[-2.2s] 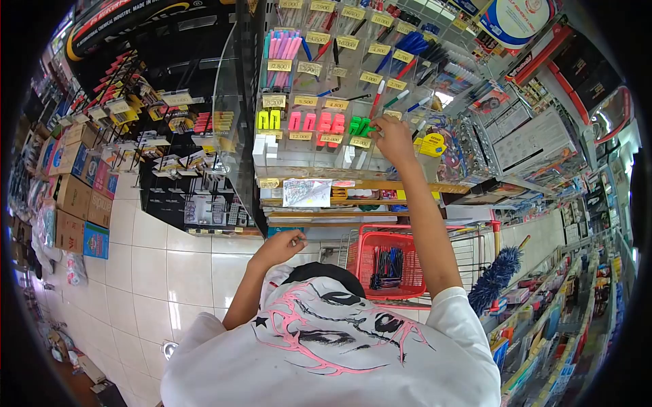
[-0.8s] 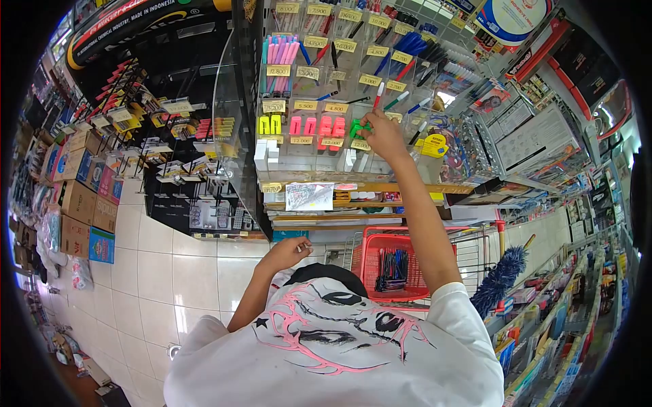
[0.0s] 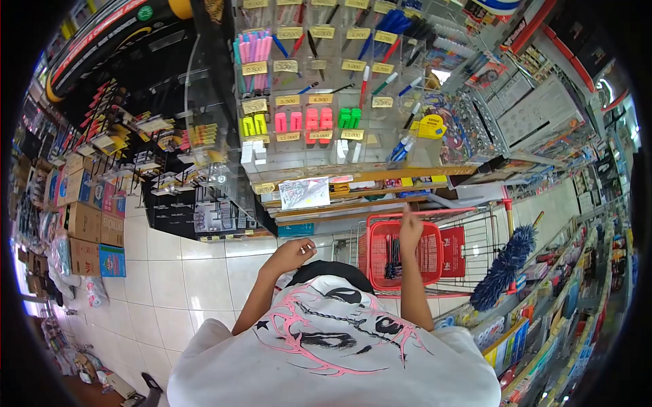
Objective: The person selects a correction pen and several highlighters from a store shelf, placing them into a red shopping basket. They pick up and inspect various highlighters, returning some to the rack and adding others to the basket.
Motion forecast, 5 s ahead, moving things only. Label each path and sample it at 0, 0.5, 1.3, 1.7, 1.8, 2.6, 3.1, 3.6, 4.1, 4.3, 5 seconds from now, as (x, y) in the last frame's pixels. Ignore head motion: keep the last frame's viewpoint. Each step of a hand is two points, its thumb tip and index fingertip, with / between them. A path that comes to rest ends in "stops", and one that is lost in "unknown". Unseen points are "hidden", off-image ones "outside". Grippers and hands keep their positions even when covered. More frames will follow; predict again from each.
green highlighter with black cap: hidden (371, 247) (371, 247) (368, 248) (367, 248) (387, 255) (421, 263) (436, 244) (431, 234) (425, 229) (418, 222)
left hand: (316, 252)/(313, 248) (366, 259)/(365, 256) (383, 266)/(382, 263) (382, 265)/(381, 263) (381, 265)/(381, 263) (383, 267)/(382, 265) (395, 256)/(393, 260) (419, 243)/(419, 241) (412, 233)/(414, 230) (405, 232)/(407, 228) (398, 229)/(401, 223)
right hand: (405, 209)/(406, 226) (374, 280)/(376, 286) (373, 270)/(370, 271) (363, 253)/(365, 254) (362, 253)/(364, 254) (382, 257)/(384, 258) (429, 265)/(422, 263) (456, 244)/(440, 241) (460, 234)/(444, 228) (455, 226)/(440, 220) (436, 220)/(435, 210)

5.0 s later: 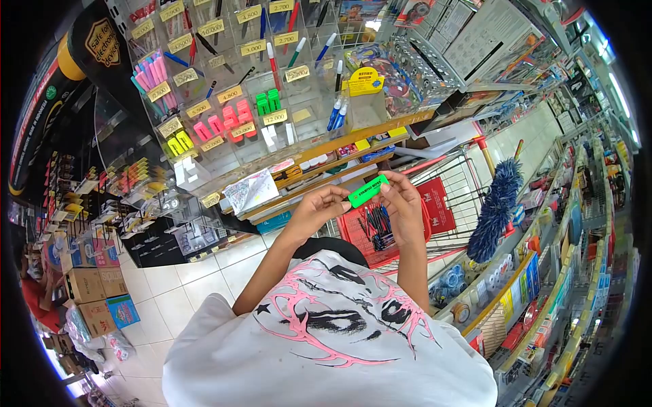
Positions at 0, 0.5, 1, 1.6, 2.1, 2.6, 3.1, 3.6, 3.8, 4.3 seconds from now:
green highlighter with black cap: (367, 191) (360, 191) (347, 146) (265, 96) (268, 102) (273, 102) (273, 102) hidden hidden hidden
left hand: (345, 206)/(349, 198) (344, 211)/(346, 199) (328, 205)/(329, 200) (295, 200)/(298, 197) (277, 197)/(282, 196) (280, 199)/(285, 198) (311, 197)/(314, 197) (358, 226)/(356, 224) stops
right hand: (385, 186)/(382, 174) (371, 184)/(372, 173) (355, 145)/(361, 129) (266, 97)/(264, 84) (266, 111)/(262, 103) (307, 120)/(305, 112) (360, 256)/(363, 255) (363, 250)/(364, 254) (359, 250)/(363, 256) (355, 248)/(356, 252)

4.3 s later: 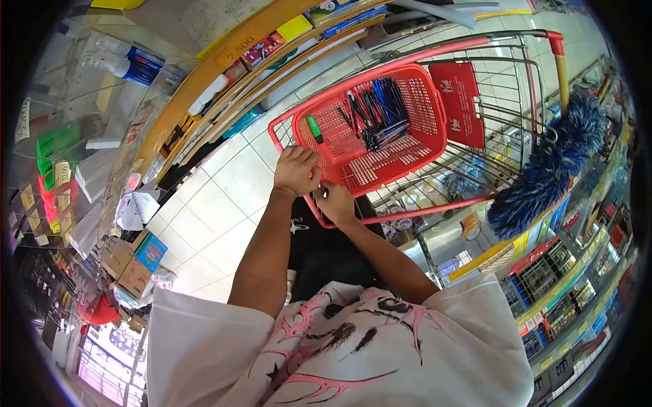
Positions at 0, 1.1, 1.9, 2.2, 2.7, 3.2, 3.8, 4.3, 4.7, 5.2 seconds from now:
green highlighter with black cap: (315, 128) (315, 131) (351, 195) (273, 243) (225, 300) (139, 341) hidden (35, 195) (36, 191) (35, 198)
left hand: (316, 167)/(316, 159) (314, 165)/(315, 161) (309, 204)/(315, 196) (265, 271)/(276, 248) (215, 321)/(223, 295) (195, 286)/(204, 269) (176, 266)/(183, 256) (167, 255)/(171, 245) (169, 251)/(173, 240) (171, 255)/(176, 243)
right hand: (319, 189)/(323, 191) (311, 134)/(315, 132) (367, 187)/(365, 174) (290, 254)/(284, 233) (247, 330)/(230, 291) (144, 368)/(123, 368) unknown

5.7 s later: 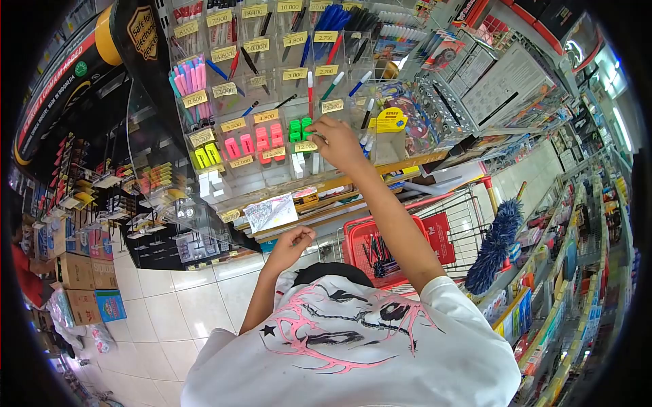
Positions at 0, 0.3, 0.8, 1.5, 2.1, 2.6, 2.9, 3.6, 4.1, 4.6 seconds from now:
left hand: (312, 237)/(314, 235) (311, 237)/(313, 235) (314, 237)/(316, 235) (315, 237)/(317, 236) (324, 243)/(324, 244) (372, 262)/(369, 259) (373, 263)/(368, 264) (367, 266)/(362, 267) (359, 280)/(354, 282) (359, 280)/(357, 281)
right hand: (313, 138)/(310, 131) (316, 141)/(312, 129) (313, 151)/(307, 132) (311, 154)/(307, 133) (381, 273)/(386, 280) (383, 280)/(384, 288) (380, 284)/(381, 292) (370, 293)/(372, 297) (360, 295)/(362, 298) (360, 274)/(363, 274)

